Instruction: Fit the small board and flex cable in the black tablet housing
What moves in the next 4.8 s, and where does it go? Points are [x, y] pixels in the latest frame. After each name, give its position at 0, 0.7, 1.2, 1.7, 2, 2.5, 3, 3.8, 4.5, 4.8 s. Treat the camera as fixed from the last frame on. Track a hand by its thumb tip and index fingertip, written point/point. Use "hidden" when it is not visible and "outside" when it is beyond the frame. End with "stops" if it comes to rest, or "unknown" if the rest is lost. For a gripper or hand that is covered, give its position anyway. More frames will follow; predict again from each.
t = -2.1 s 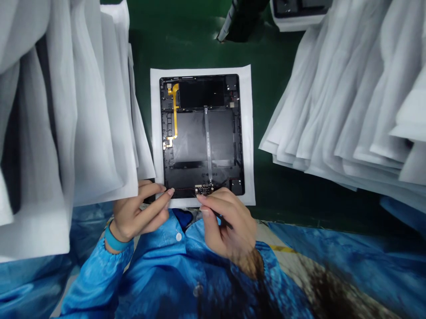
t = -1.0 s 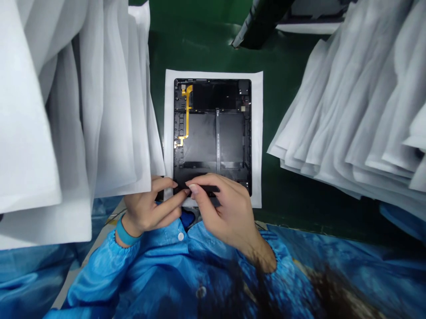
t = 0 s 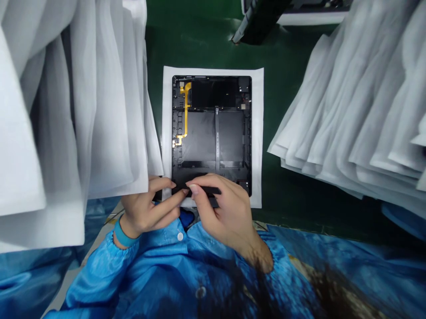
thin black plastic pry stick: [210, 190] [210, 188] [214, 192] [226, 193] [228, 194] [234, 195] [222, 213] [205, 198] [207, 203] [211, 199]
left hand: [174, 196]/[184, 190] [172, 195]/[183, 191] [170, 197]/[177, 194] [174, 197]/[178, 197] [172, 197]/[187, 190] [171, 195]/[187, 189] [169, 196]/[174, 193] stops
right hand: [195, 184]/[189, 189] [196, 184]/[190, 188] [201, 185]/[196, 191] [210, 187]/[204, 190] [213, 189]/[207, 191] [217, 190]/[211, 191] [205, 202]/[199, 195] [194, 193]/[183, 191] [196, 192]/[185, 193] [200, 192]/[188, 193]

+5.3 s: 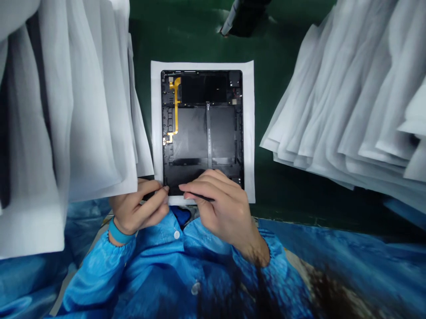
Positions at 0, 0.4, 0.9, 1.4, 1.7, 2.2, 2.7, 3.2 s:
thin black plastic pry stick: [202, 197] [211, 198] [222, 198] [226, 200] [225, 203] [207, 225] [285, 228] [280, 191]
left hand: [161, 193]/[167, 192] [161, 193]/[168, 192] [162, 193]/[168, 193] [178, 197]/[185, 191] [180, 200]/[190, 189] [180, 198]/[191, 188] [166, 191]/[180, 186] [157, 175]/[171, 159]
right hand: [193, 189]/[179, 191] [202, 189]/[186, 189] [210, 190]/[197, 191] [211, 194]/[200, 189] [210, 195]/[200, 188] [194, 209]/[189, 202] [213, 218]/[210, 194] [265, 184]/[253, 170]

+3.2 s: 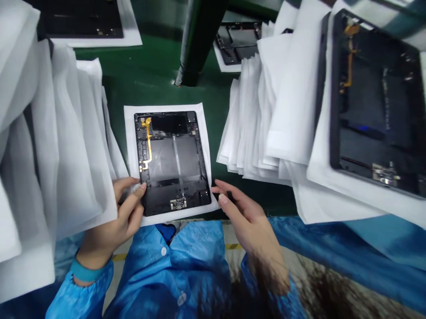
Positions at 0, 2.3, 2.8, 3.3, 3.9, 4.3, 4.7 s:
black tablet housing with yellow flex cable: [172, 161] [391, 107] stops
black tablet housing with yellow flex cable: hidden hidden hidden hidden hidden [161, 188] [180, 185]
white foam sheet: [206, 156] [341, 105] stops
white foam sheet: hidden hidden hidden hidden [180, 90] [217, 169] [216, 173]
left hand: [137, 200]/[147, 184] [126, 202]/[139, 190] unknown

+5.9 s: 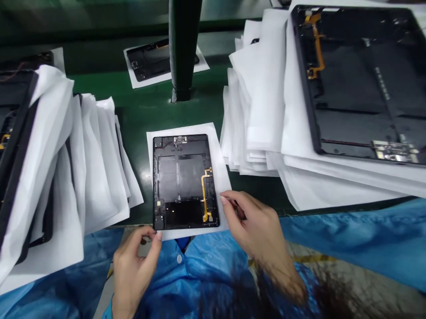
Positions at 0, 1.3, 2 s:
thin black plastic pry stick: [238, 211] [220, 210] [224, 210]
right hand: [226, 199]/[220, 200] [213, 202]/[210, 198] [216, 202]/[214, 199]

